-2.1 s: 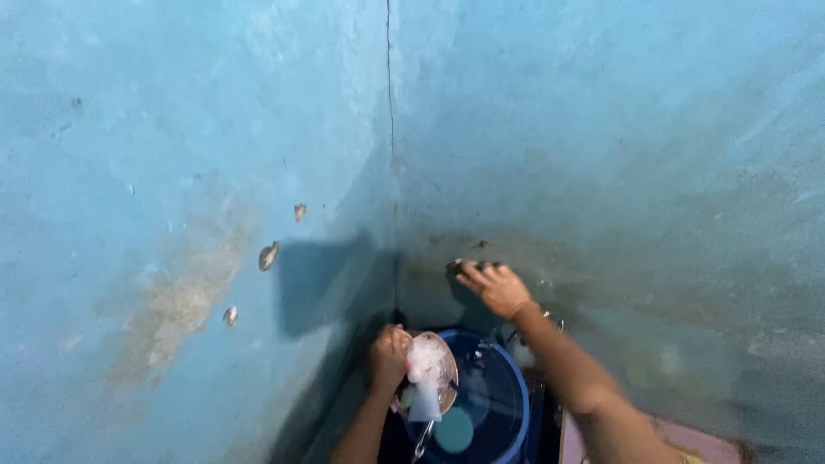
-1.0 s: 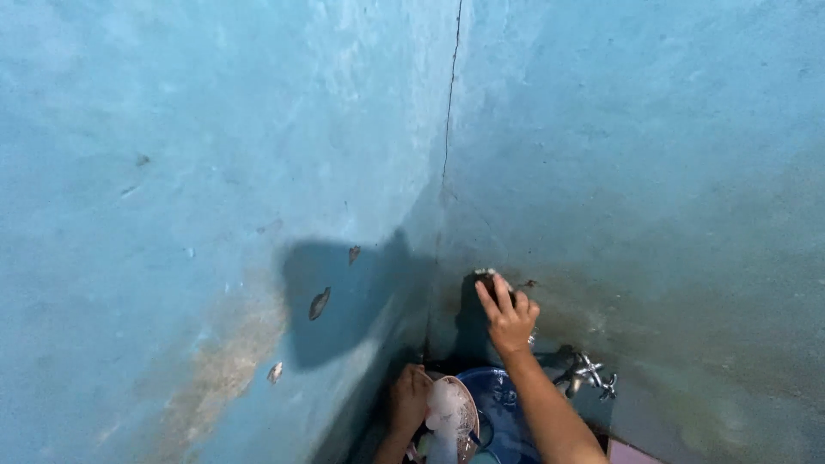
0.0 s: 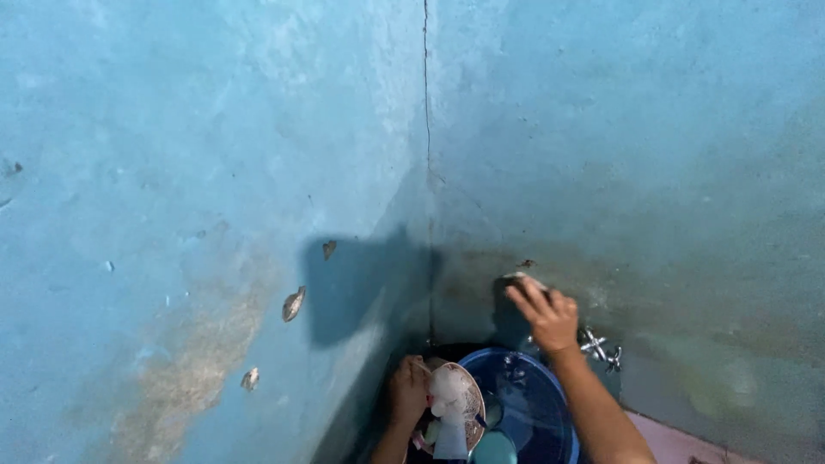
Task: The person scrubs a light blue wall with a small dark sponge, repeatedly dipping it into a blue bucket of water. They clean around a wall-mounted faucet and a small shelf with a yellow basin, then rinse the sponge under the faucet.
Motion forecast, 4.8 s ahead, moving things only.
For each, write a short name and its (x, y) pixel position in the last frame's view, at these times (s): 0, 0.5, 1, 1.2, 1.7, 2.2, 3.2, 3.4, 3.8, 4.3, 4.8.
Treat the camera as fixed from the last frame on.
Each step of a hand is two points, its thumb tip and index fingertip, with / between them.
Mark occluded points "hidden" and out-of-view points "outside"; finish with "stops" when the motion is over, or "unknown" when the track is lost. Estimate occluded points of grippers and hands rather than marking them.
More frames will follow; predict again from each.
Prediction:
small dark scrub brush with pale bristles: (521, 281) (578, 275) (577, 303) (701, 380) outside outside hidden hidden hidden hidden hidden
small pink toiletry basket: (447, 409) (470, 412) (538, 457) outside outside outside outside outside outside stops
left hand: (414, 363)/(421, 358) (440, 366)/(447, 363) (513, 392)/(516, 390) (552, 414)/(561, 421) outside outside (641, 441)/(632, 446) (643, 425)/(641, 423) outside/(703, 451) outside outside
right hand: (535, 300)/(511, 286) (596, 292)/(569, 281) (585, 321)/(558, 311) (716, 387)/(713, 355) outside outside outside outside outside outside outside

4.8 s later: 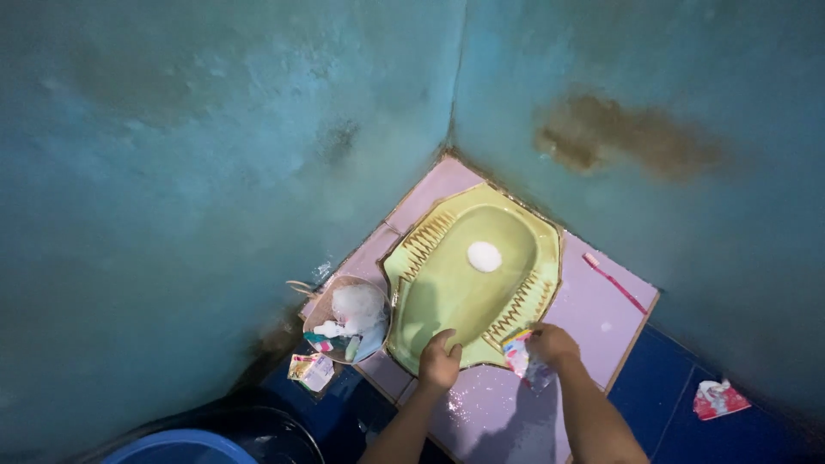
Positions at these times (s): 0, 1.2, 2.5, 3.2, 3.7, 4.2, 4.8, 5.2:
pink and white detergent sachet: (520, 354) hidden hidden hidden hidden outside (209, 450) (198, 440)

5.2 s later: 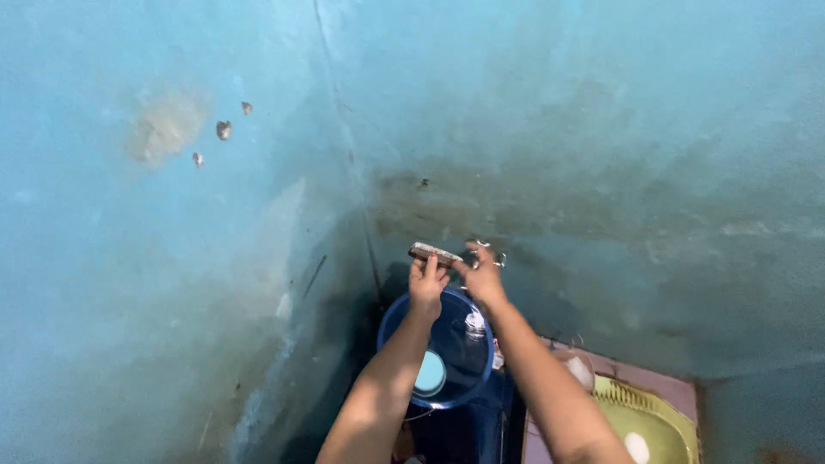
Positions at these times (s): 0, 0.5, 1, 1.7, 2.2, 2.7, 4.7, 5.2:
small dark scrub brush with pale bristles: (436, 255) (428, 223) (433, 208) (405, 215) (406, 204) (401, 181) (438, 209) (416, 215)
left hand: (434, 254)/(421, 257) (436, 244)/(434, 230) (428, 203)/(423, 203) (400, 208)/(399, 215) (402, 197)/(403, 198) (400, 180)/(391, 179) (444, 214)/(431, 209) (413, 208)/(407, 220)
right hand: (454, 259)/(468, 242) (527, 137)/(531, 103) (510, 130)/(513, 96) (515, 132)/(524, 100) (513, 131)/(528, 97) (513, 137)/(529, 106) (498, 215)/(515, 181) (501, 225)/(515, 193)

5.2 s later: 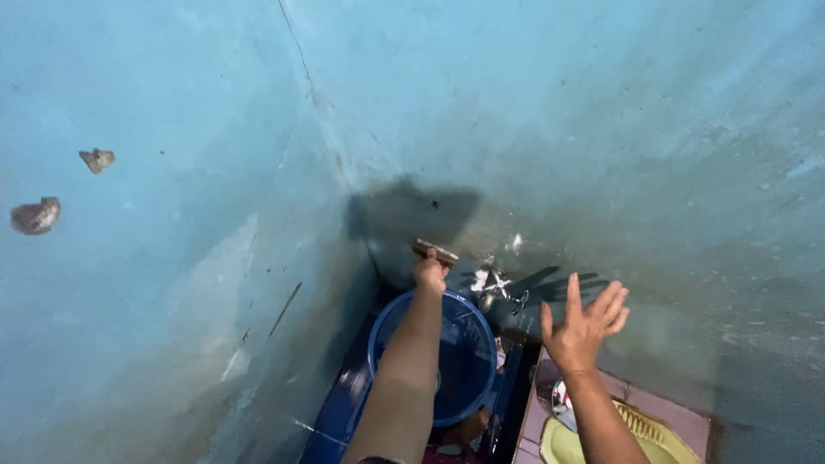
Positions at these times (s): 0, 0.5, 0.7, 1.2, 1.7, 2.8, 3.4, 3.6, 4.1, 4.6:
small dark scrub brush with pale bristles: (436, 253) (436, 256) (449, 257) (421, 248) (402, 243) (383, 227) (437, 241) (426, 241) (428, 235) (453, 254)
left hand: (433, 246)/(425, 255) (432, 247)/(427, 255) (442, 247)/(437, 251) (410, 243)/(408, 247) (399, 237)/(390, 239) (383, 223)/(369, 223) (431, 237)/(422, 244) (421, 234)/(411, 239) (424, 233)/(413, 237) (442, 247)/(435, 255)
right hand: (545, 309)/(570, 277) (478, 287)/(483, 279) (475, 280)/(486, 285) (481, 278)/(488, 284) stops

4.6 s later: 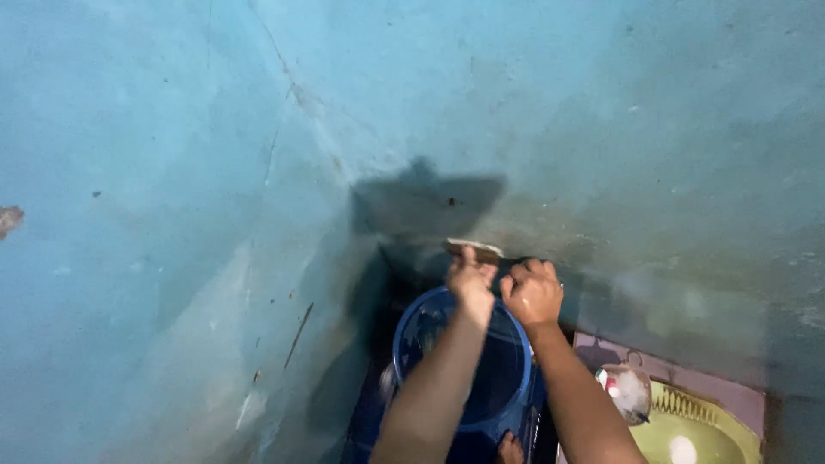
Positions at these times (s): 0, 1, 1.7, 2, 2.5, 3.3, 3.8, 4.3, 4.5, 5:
small dark scrub brush with pale bristles: (473, 251) (470, 256) (483, 249) (484, 252) (477, 256) (488, 257) (476, 233) (480, 238) (477, 255) (463, 236)
left hand: (460, 246)/(453, 254) (485, 254)/(446, 243) (429, 234)/(417, 208) (372, 231)/(385, 189) (361, 231)/(389, 198) (362, 234)/(386, 197) (364, 237)/(388, 196) stops
right hand: (509, 275)/(513, 280) (488, 308)/(492, 302) (460, 241)/(479, 250) (472, 250)/(479, 255) (483, 251)/(468, 251) (493, 253)/(482, 258) (468, 233)/(473, 240) (469, 231)/(484, 240) (480, 245)/(474, 250) (445, 230)/(471, 241)

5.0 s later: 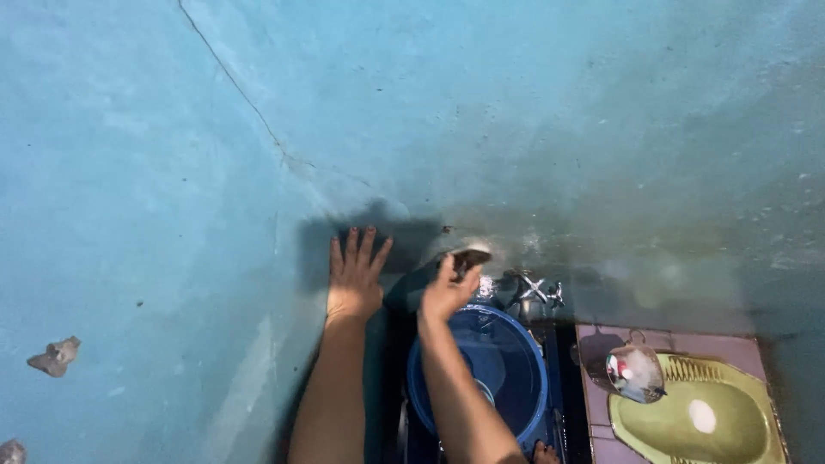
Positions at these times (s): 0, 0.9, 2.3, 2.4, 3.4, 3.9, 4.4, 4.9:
small dark scrub brush with pale bristles: (467, 260) (440, 254) (430, 261) (428, 271) (395, 297) (398, 294) (396, 282) (373, 239)
left hand: (375, 286)/(390, 239) (375, 284)/(391, 240) (382, 327)/(370, 295) (381, 323)/(369, 295) (372, 306)/(364, 288) (374, 303)/(365, 286) (376, 303)/(366, 286) (377, 298)/(368, 279)
right hand: (449, 258)/(475, 263) (444, 265)/(437, 256) (441, 267)/(434, 259) (438, 275)/(429, 269) (403, 302)/(383, 301) (408, 298)/(387, 297) (404, 283)/(387, 284) (398, 243)/(363, 246)

